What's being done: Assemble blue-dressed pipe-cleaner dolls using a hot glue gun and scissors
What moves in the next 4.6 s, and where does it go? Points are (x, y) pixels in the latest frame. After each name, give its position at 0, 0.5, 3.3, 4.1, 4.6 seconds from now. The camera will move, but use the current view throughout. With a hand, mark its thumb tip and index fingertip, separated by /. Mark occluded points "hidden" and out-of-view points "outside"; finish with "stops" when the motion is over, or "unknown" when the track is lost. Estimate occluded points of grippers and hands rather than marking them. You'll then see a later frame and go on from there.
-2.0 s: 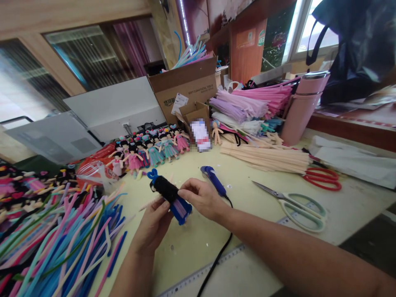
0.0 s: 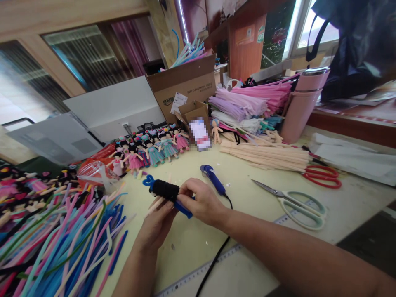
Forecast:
blue-dressed pipe-cleaner doll: (173, 196) (172, 197) (163, 196) (159, 197) (156, 196)
left hand: (174, 200)/(175, 190) (172, 201)/(173, 192) (158, 200)/(161, 193) (160, 201)/(163, 192) (154, 199)/(159, 190)
right hand: (181, 196)/(183, 199) (182, 191)/(184, 194) (183, 99)/(176, 95) (169, 194)/(167, 187) (173, 185)/(174, 191)

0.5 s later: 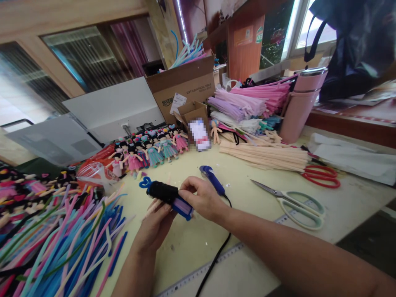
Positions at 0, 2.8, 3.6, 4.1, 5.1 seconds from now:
blue-dressed pipe-cleaner doll: (171, 198) (162, 197) (158, 198) stops
left hand: (171, 202)/(172, 193) (158, 200)/(161, 194) (160, 202)/(162, 192) (153, 200)/(158, 191) (148, 202)/(152, 193)
right hand: (181, 192)/(183, 195) (182, 100)/(175, 96) (168, 194)/(166, 188) (172, 186)/(173, 191) (182, 104)/(180, 98)

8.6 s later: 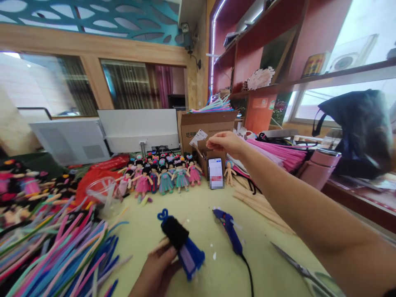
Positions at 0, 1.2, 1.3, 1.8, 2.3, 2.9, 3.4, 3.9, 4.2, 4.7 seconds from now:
blue-dressed pipe-cleaner doll: (183, 243) (187, 260) (187, 264) (198, 278) (196, 291) (196, 278) (193, 277) (195, 275) stops
right hand: (208, 142)/(210, 147) (194, 271)/(182, 258) (192, 280)/(181, 265) (193, 265)/(193, 258) (186, 281)/(190, 277) (192, 274)/(189, 261) (192, 272)/(191, 257) (198, 262)/(207, 257) (200, 261)/(208, 268) (205, 257)/(203, 261)

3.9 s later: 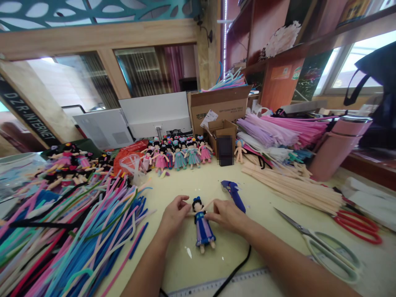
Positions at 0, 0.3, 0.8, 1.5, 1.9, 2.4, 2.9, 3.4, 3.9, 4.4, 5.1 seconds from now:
left hand: (190, 205)/(189, 200) (180, 196)/(181, 197) (121, 268)/(125, 268) (118, 265)/(120, 274) (119, 266)/(119, 272) (130, 260)/(129, 258) (134, 257)/(130, 252) (129, 259)/(127, 252) (120, 264)/(120, 276) (122, 259)/(120, 268) (132, 219)/(131, 224)
right hand: (205, 215)/(213, 213) (206, 214)/(214, 221) (211, 212)/(210, 217) (211, 214)/(213, 220) (210, 216)/(215, 222) (210, 216)/(213, 221) (212, 213)/(211, 217) (212, 215)/(213, 221) (212, 216)/(215, 222) stops

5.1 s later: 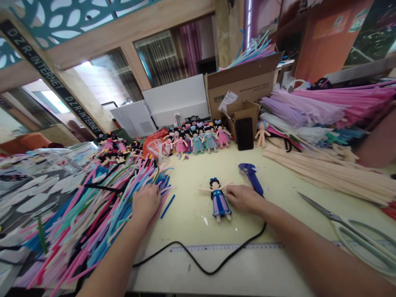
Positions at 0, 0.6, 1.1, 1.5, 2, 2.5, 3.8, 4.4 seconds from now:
left hand: (158, 190)/(158, 194) (155, 189)/(156, 191) (159, 191)/(160, 193) (149, 188)/(153, 189) (161, 186)/(163, 188) (162, 183)/(162, 185) (210, 169)/(210, 176) (219, 190)/(212, 191)
right hand: (227, 194)/(230, 201) (226, 195)/(231, 202) (226, 195)/(231, 202) (226, 195)/(231, 202) (226, 194)/(230, 201) (227, 195)/(230, 201) (225, 178)/(223, 183) (228, 178)/(226, 181)

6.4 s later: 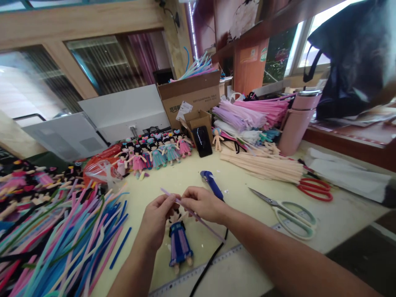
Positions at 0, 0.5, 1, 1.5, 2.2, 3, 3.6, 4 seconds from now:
blue-dressed pipe-cleaner doll: (178, 235) (180, 250) stops
light purple pipe cleaner: (194, 214) (161, 260) (163, 279) (172, 278) (170, 285) (175, 289) (185, 281) (187, 274)
scissors with pale green and white handles: (282, 207) (279, 206) (282, 207) (252, 255) (231, 261) (235, 263) (237, 258) (233, 245)
left hand: (178, 195)/(181, 198) (171, 218)/(176, 217) (183, 228)/(182, 230) (194, 220)/(194, 227) (200, 229)/(200, 234) (206, 234)/(202, 241) (208, 233)/(207, 241) (206, 225)/(206, 234)
right hand: (180, 201)/(184, 205) (284, 217)/(275, 210) (288, 215)/(277, 205) (250, 282)/(231, 247) (226, 285)/(218, 263) (227, 286)/(222, 264) (230, 273)/(228, 268) (229, 261)/(226, 255)

